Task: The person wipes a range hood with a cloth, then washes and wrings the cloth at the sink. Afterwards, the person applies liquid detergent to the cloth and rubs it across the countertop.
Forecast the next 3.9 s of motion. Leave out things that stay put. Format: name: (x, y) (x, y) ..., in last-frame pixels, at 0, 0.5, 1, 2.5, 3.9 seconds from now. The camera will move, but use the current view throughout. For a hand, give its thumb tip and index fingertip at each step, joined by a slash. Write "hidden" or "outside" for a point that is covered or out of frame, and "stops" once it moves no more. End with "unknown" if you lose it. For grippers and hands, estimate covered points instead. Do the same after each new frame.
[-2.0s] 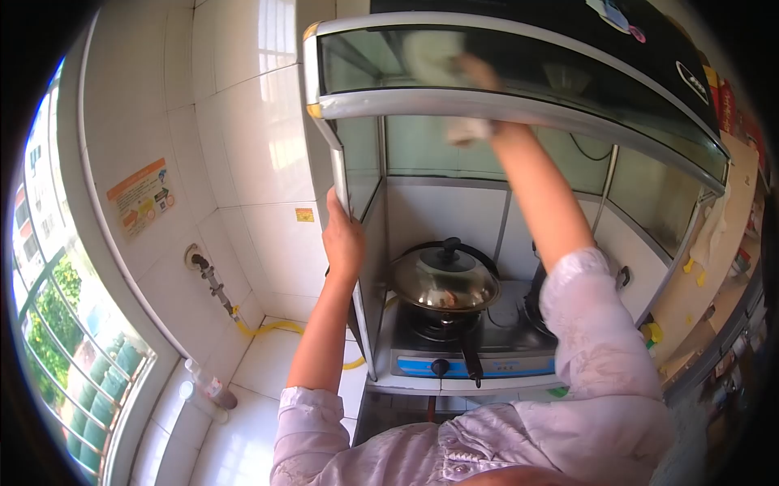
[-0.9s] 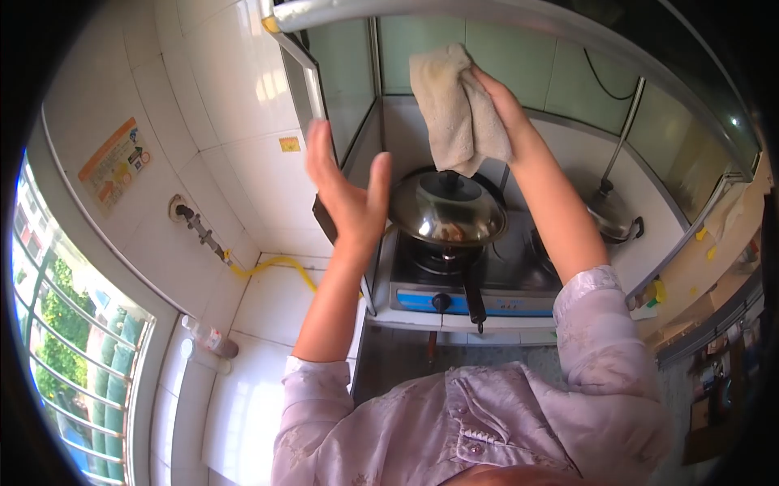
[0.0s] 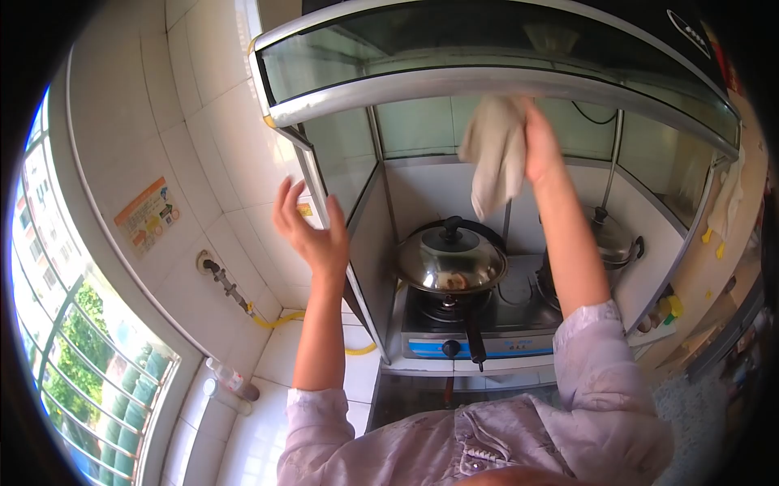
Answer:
off-white cleaning cloth: (497, 148) (383, 125) (406, 69) (318, 147) (514, 209)
left hand: (330, 198)/(300, 183) (335, 220)/(313, 193) stops
right hand: (519, 93)/(496, 94) (423, 72)/(397, 72) (443, 47)/(416, 44) (321, 75)/(310, 78) (527, 127)/(507, 130)

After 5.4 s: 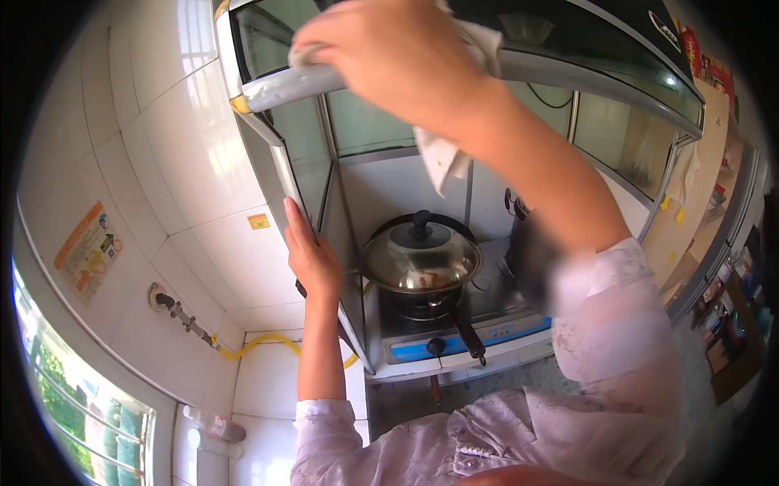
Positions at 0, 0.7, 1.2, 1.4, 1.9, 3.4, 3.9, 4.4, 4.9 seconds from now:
off-white cleaning cloth: (448, 85) (385, 94) (358, 78) (365, 132) (349, 109) (402, 216) (535, 95) (559, 101) (310, 121)
left hand: (308, 235)/(286, 200) (310, 235)/(289, 200) (311, 235)/(290, 199) (313, 235)/(290, 200) (313, 232)/(291, 200) (356, 195)/(377, 180) (475, 61)/(506, 55) (511, 52)/(543, 56) (333, 128)/(326, 105)
right hand: (341, 45)/(329, 42) (304, 49)/(295, 36) (261, 28)/(256, 25) (283, 67)/(270, 62) (353, 46)/(337, 57) (458, 141)/(455, 134) (583, 91)/(633, 62) (573, 98)/(629, 61) (642, 127)/(683, 109)

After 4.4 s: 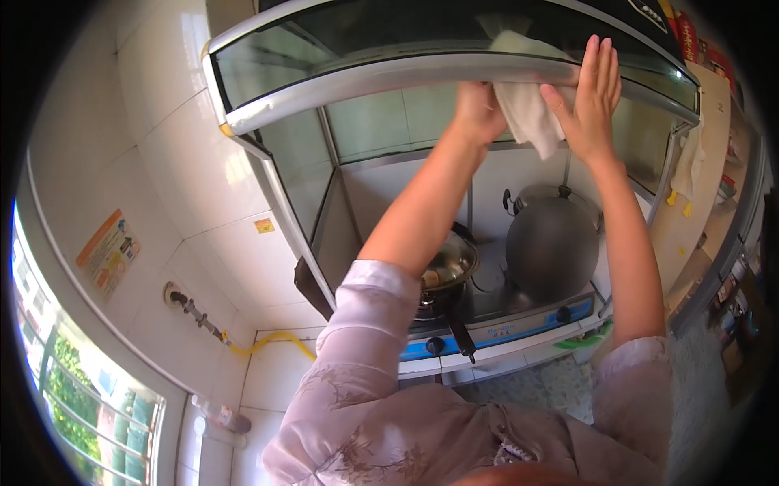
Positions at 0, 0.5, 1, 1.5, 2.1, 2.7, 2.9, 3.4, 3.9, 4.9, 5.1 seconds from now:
off-white cleaning cloth: (528, 95) (272, 142) (283, 72) (239, 94) (230, 141) (500, 98) (391, 45) (489, 93) (413, 92) (507, 37) (380, 45)
left hand: (472, 52)/(508, 50) (290, 146)/(288, 127) (335, 82)/(335, 71) (304, 76)/(306, 63) (262, 127)/(259, 110) (404, 69)/(439, 52) (365, 59)/(396, 38) (385, 70)/(420, 48) (329, 83)/(347, 56) (470, 41)/(485, 35) (357, 56)/(386, 25)
right hand: (538, 89)/(595, 41) (627, 114)/(670, 89) (632, 109)/(673, 93) (635, 111)/(673, 95) (625, 99)/(666, 72) (540, 83)/(576, 24) (538, 89)/(576, 26) unknown

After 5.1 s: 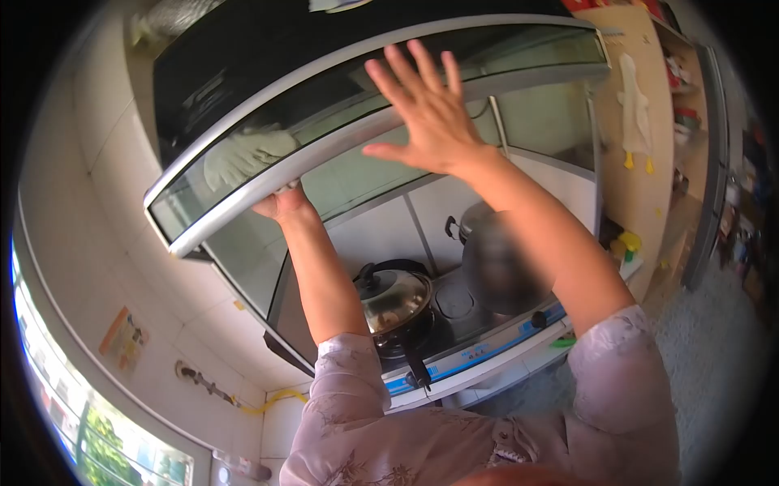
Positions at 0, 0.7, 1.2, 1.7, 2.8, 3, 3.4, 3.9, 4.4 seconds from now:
off-white cleaning cloth: (250, 158) (428, 206) (372, 78) (314, 101) (421, 257) (403, 204) (271, 153) (298, 140) (372, 108)
left hand: (235, 175)/(248, 139) (401, 184)/(400, 172) (374, 102)/(378, 77) (323, 130)/(323, 106) (387, 238)/(373, 212) (282, 229)/(259, 198) (240, 217)/(230, 188) stops
right hand: (367, 150)/(371, 64) (626, 302)/(646, 273) (622, 350)/(636, 333) (615, 366)/(625, 353) (422, 221)/(405, 231) (416, 170)/(400, 179) (296, 115)/(281, 129) (337, 99)/(314, 113) (404, 81)/(371, 84)

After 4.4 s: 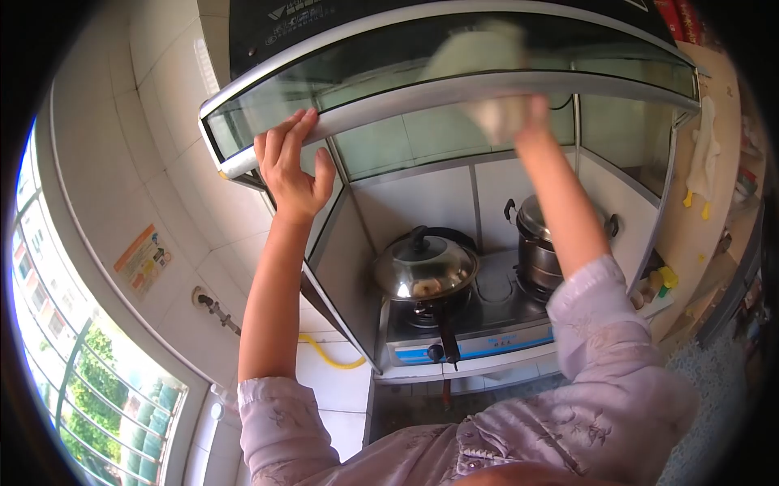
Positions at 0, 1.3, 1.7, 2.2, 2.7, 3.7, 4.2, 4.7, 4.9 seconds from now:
off-white cleaning cloth: (484, 70) (337, 107) (416, 84) (327, 95) (334, 97) (344, 92) (273, 114) (347, 92) (389, 106)
left hand: (322, 148)/(313, 113) (250, 165)/(246, 144) (253, 165)/(248, 142) (251, 169)/(246, 143) (252, 168)/(247, 142) (290, 200)/(254, 182) (280, 207)/(261, 183) stops
right hand: (524, 55)/(488, 47) (351, 83)/(330, 103) (420, 78)/(397, 93) (345, 82)/(339, 91) (350, 83)/(344, 95) (354, 73)/(337, 84) (299, 90)/(292, 99) (372, 82)/(360, 89) (381, 79)/(369, 88)

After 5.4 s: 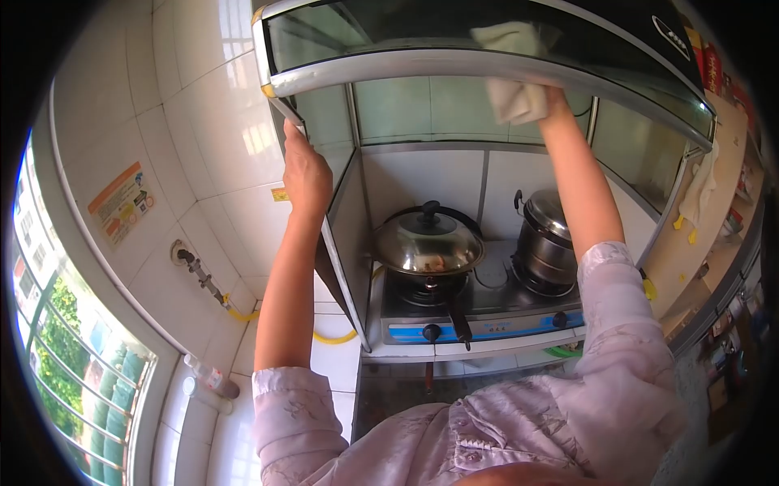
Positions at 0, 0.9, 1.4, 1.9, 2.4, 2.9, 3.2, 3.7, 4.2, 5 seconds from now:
off-white cleaning cloth: (511, 68) (484, 52) (450, 43) (391, 33) (338, 39) (413, 94) (431, 110) (342, 44) (366, 63) (425, 149)
left hand: (307, 151)/(292, 120) (306, 153)/(289, 120) (307, 148)/(291, 118) (308, 155)/(292, 119) (308, 157)/(291, 120) (306, 151)/(289, 119) (305, 154)/(289, 122) (307, 159)/(290, 123) (307, 158)/(289, 124) (413, 196)/(383, 141)
right hand: (512, 54)/(491, 51) (470, 70)/(464, 64) (456, 45)/(436, 52) (394, 30)/(382, 25) (364, 30)/(350, 36) (436, 55)/(411, 61) (442, 77)/(425, 79) (405, 28)/(382, 23) (419, 40)/(394, 38) (453, 119)/(426, 118)

